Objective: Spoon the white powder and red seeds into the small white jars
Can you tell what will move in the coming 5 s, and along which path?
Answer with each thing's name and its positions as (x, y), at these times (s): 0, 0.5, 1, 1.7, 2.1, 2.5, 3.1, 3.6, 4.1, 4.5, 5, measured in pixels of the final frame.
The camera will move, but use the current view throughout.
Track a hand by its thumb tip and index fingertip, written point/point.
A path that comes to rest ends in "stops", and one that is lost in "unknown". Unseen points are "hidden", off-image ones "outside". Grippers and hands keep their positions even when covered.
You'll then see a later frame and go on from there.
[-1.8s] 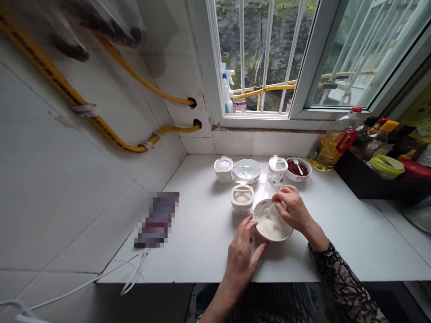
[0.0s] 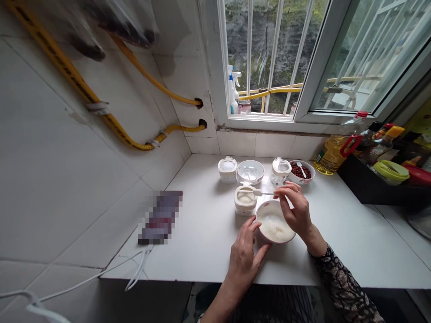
small white plastic spoon: (265, 194) (269, 213) (274, 208) (256, 197) (277, 204) (271, 211) (273, 206) (255, 196) (274, 208) (270, 212) (273, 208)
right hand: (280, 196)/(272, 197) (276, 206)/(272, 211) (285, 198)/(281, 202) (271, 199)/(260, 201) (287, 198)/(282, 201) (281, 203)/(277, 208) (285, 197)/(282, 200) (270, 198)/(261, 200) (281, 202)/(276, 207) (282, 202)/(277, 207) (285, 199)/(281, 202)

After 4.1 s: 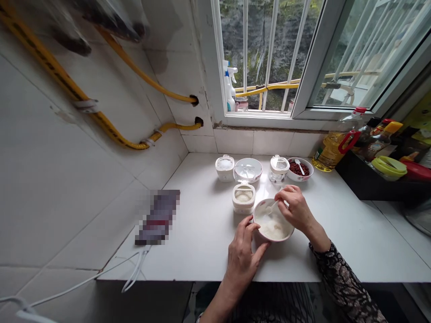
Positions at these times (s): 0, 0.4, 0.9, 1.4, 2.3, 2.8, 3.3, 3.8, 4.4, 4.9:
small white plastic spoon: (272, 206) (269, 210) (272, 206) (261, 188) (250, 193) (253, 191) (277, 205) (275, 209) (273, 205) (271, 201)
right hand: (279, 200)/(275, 205) (280, 200)/(276, 205) (283, 197)/(279, 200) (276, 185)/(272, 186) (260, 189)/(249, 194) (263, 186)/(257, 190) (284, 196)/(279, 201) (284, 198)/(280, 203) (283, 196)/(279, 200) (283, 193)/(279, 195)

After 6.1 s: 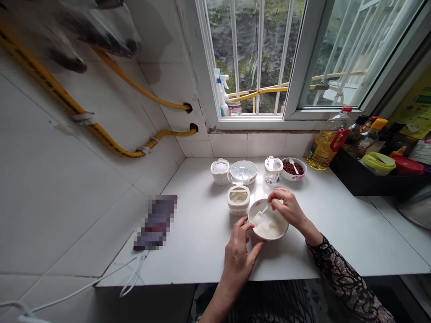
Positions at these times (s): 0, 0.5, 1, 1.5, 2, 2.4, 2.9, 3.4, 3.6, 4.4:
small white plastic spoon: (263, 211) (266, 206) (260, 196) (254, 192) (260, 214) (265, 208) (265, 204) (247, 193) (248, 193) (261, 209)
right hand: (273, 201)/(269, 206) (276, 197)/(271, 200) (271, 190)/(267, 191) (269, 190)/(263, 192) (268, 206)/(263, 212) (274, 197)/(271, 200) (275, 195)/(271, 197) (261, 191)/(254, 194) (262, 193)/(255, 196) (269, 204)/(262, 209)

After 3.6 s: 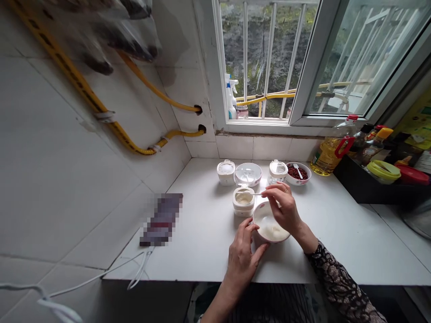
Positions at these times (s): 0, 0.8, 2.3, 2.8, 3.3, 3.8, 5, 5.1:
small white plastic spoon: (255, 195) (266, 211) (258, 190) (274, 206) (269, 213) (270, 212) (259, 189) (254, 194)
right hand: (268, 195)/(261, 197) (273, 206)/(267, 211) (270, 190)/(266, 191) (281, 199)/(278, 204) (279, 202)/(275, 206) (277, 202)/(273, 207) (272, 189)/(269, 189) (266, 194)/(260, 196)

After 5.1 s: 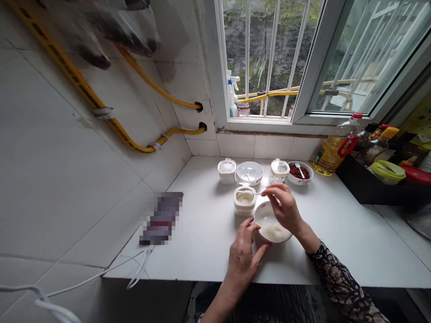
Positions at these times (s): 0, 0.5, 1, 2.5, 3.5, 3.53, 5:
small white plastic spoon: (256, 194) (276, 206) (272, 211) (255, 199) (273, 210) (273, 209) (267, 216)
right hand: (268, 193)/(262, 196) (285, 198)/(282, 202) (282, 201)/(278, 205) (269, 199)/(261, 202) (283, 200)/(279, 203) (283, 200)/(279, 203) (273, 209)/(269, 215)

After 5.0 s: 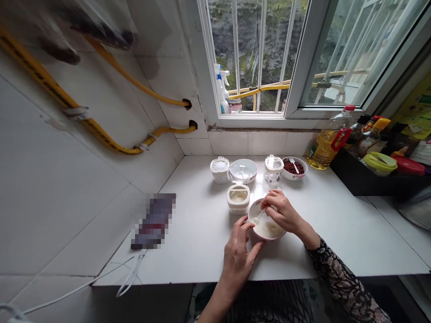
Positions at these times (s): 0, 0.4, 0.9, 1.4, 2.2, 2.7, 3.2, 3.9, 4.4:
small white plastic spoon: (261, 214) (267, 204) (267, 204) (253, 188) (263, 213) (268, 206) (267, 204) (247, 195) (271, 207)
right hand: (267, 206)/(263, 212) (278, 195)/(274, 197) (278, 194)/(275, 197) (267, 189)/(263, 188) (270, 205)/(267, 212) (278, 196)/(275, 199) (277, 194)/(274, 197) (260, 193)/(254, 196) (276, 199)/(274, 205)

